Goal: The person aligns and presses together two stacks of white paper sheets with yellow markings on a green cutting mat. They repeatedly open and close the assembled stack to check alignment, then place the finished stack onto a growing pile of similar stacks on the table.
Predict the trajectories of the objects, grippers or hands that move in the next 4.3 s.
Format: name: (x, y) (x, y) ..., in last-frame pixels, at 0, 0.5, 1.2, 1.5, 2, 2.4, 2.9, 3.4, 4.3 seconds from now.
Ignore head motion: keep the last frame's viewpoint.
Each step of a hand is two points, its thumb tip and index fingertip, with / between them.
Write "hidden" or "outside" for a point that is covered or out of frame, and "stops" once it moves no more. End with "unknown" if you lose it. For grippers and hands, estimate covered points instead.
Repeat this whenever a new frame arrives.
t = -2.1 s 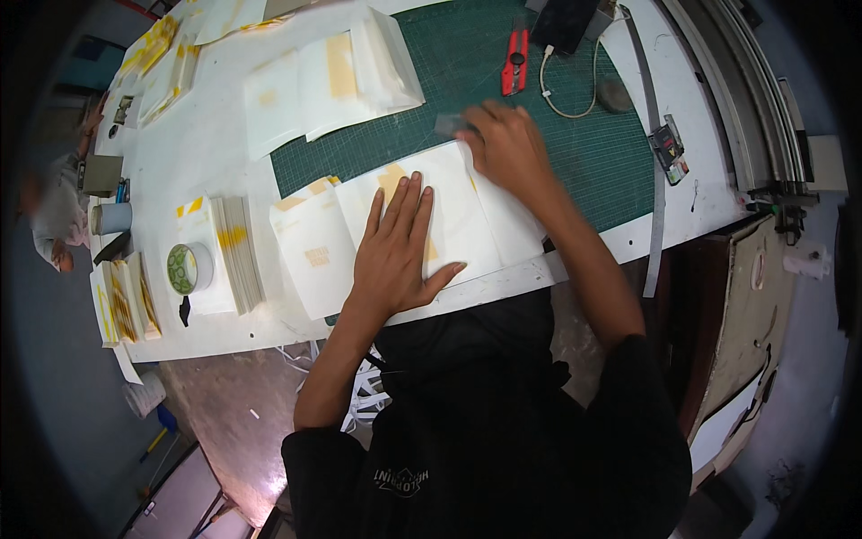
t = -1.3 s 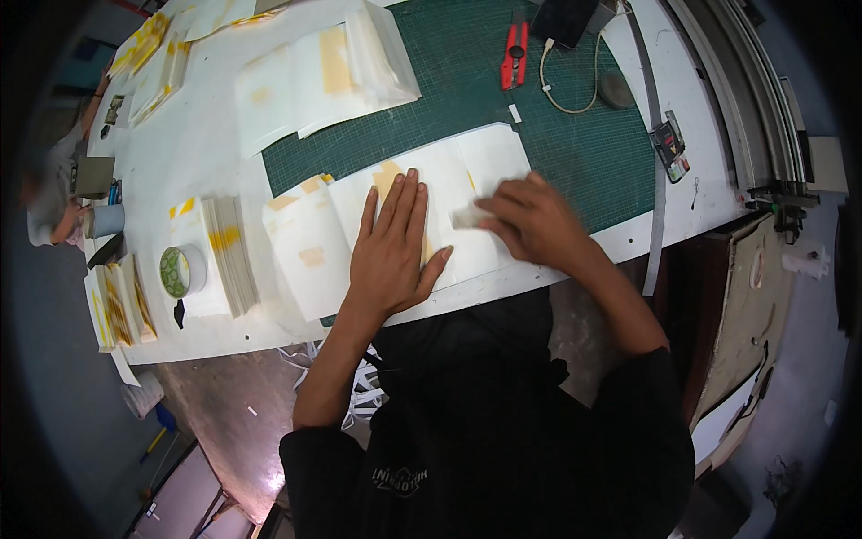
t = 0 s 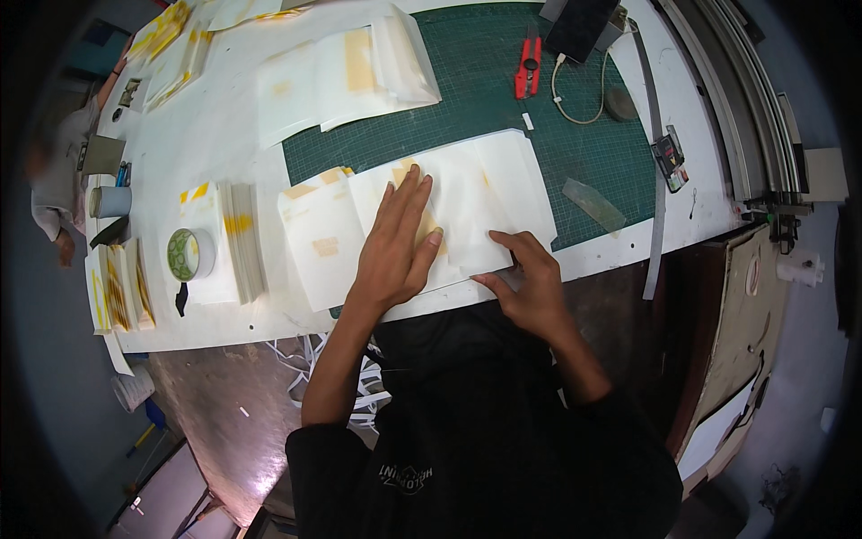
red utility knife: (528, 66) (528, 66) (528, 66) (528, 66) (528, 66) (528, 66) (528, 66) (528, 66) (491, 78)
white sheet with yellow markings: (426, 226) (424, 226) (427, 225) (424, 216) (360, 202) (263, 169) (312, 78) (361, 72) (363, 68)
left hand: (435, 234)/(426, 177) (435, 237)/(423, 179) (452, 234)/(400, 160) (472, 247)/(409, 163) (426, 348)/(326, 208) (234, 204)/(221, 193) (370, 70)/(353, 57) (465, 115)/(430, 72) (457, 120)/(423, 66)
right hand: (479, 279)/(491, 236) (496, 255)/(505, 251) (473, 271)/(497, 236) (507, 237)/(511, 223) (426, 241)/(416, 194) (385, 289)/(359, 242) (496, 287)/(501, 264) (525, 136)/(541, 132) (492, 107)/(514, 87)

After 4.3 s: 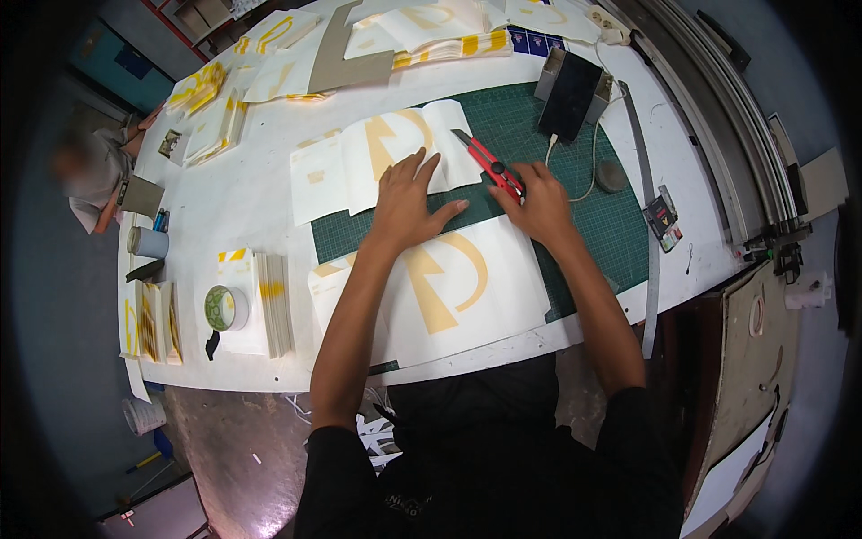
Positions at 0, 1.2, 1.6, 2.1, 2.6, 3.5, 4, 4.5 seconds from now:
left hand: (463, 207)/(433, 156) (450, 309)/(440, 278) (452, 309)/(441, 279) (448, 308)/(438, 276) (450, 312)/(447, 289) (457, 324)/(445, 290) stops
right hand: (494, 192)/(514, 170) (500, 238)/(499, 218) (498, 243)/(508, 223) (470, 337)/(482, 305) (491, 334)/(489, 321) (493, 331)/(500, 305) (494, 330)/(500, 299) (500, 331)/(504, 300)

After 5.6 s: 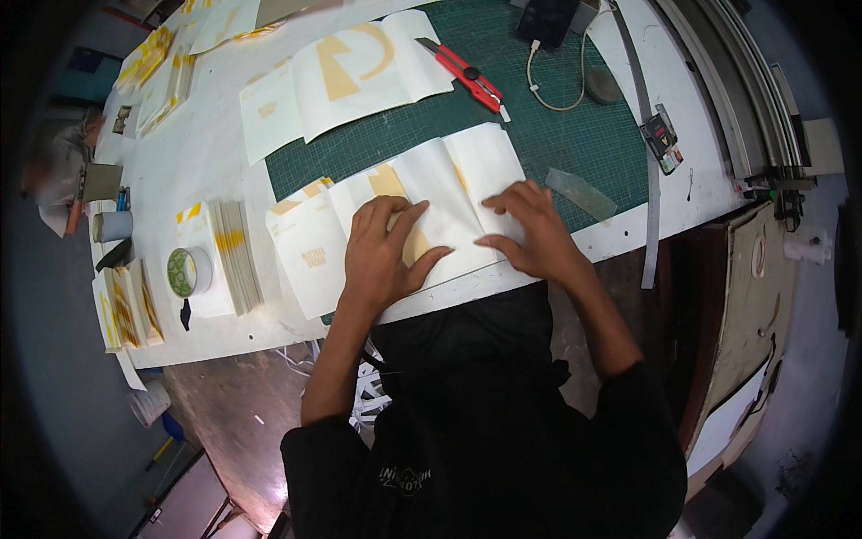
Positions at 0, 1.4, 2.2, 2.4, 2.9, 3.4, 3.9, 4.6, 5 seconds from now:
red utility knife: (465, 74) (465, 74) (465, 74) (465, 74) (465, 74) (465, 74) (465, 74) (450, 62) (460, 68)
white sheet with yellow markings: (403, 217) (405, 217) (398, 220) (398, 213) (268, 199) (308, 34) (344, 80) stops
left hand: (442, 249)/(425, 204) (446, 247)/(426, 203) (470, 271)/(420, 189) (428, 269)/(383, 204) (201, 236)/(204, 202) (383, 29)/(376, 26) (411, 73)/(410, 53) (396, 92)/(410, 66) (440, 215)/(446, 185)
right hand: (483, 244)/(486, 207) (441, 119)/(458, 101) (466, 247)/(468, 226) (436, 293)/(414, 251) (508, 253)/(518, 214) (504, 248)/(508, 223) (479, 95)/(496, 83) (463, 85)/(476, 75) (480, 92)/(495, 81)

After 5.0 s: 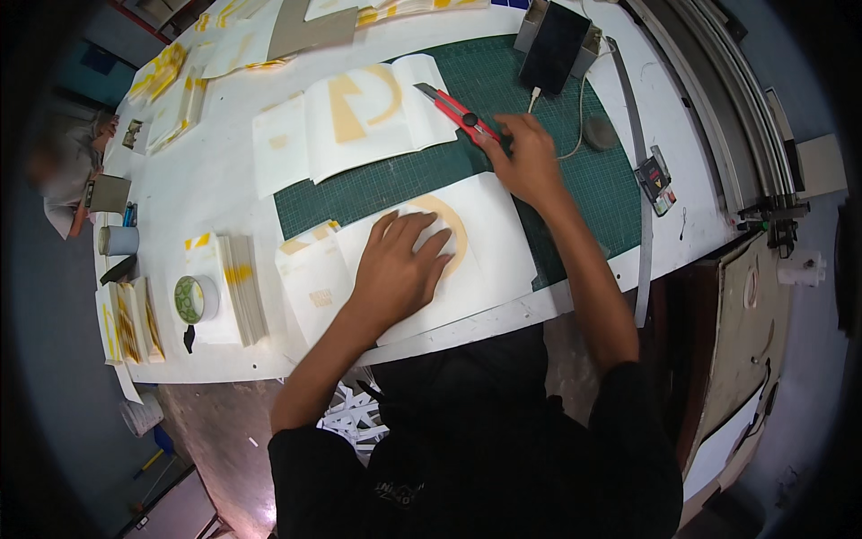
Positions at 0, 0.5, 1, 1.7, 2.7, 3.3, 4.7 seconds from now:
left hand: (441, 261)/(447, 233) (437, 291)/(420, 244) (439, 290)/(420, 243) (429, 295)/(415, 248) (437, 290)/(419, 242) (450, 287)/(422, 227) (326, 316)/(305, 303)
right hand: (482, 141)/(496, 129) (508, 259)/(525, 239) (494, 270)/(510, 239) (449, 314)/(447, 293) (494, 235)/(529, 237) (498, 216)/(495, 216) (526, 270)/(530, 244)

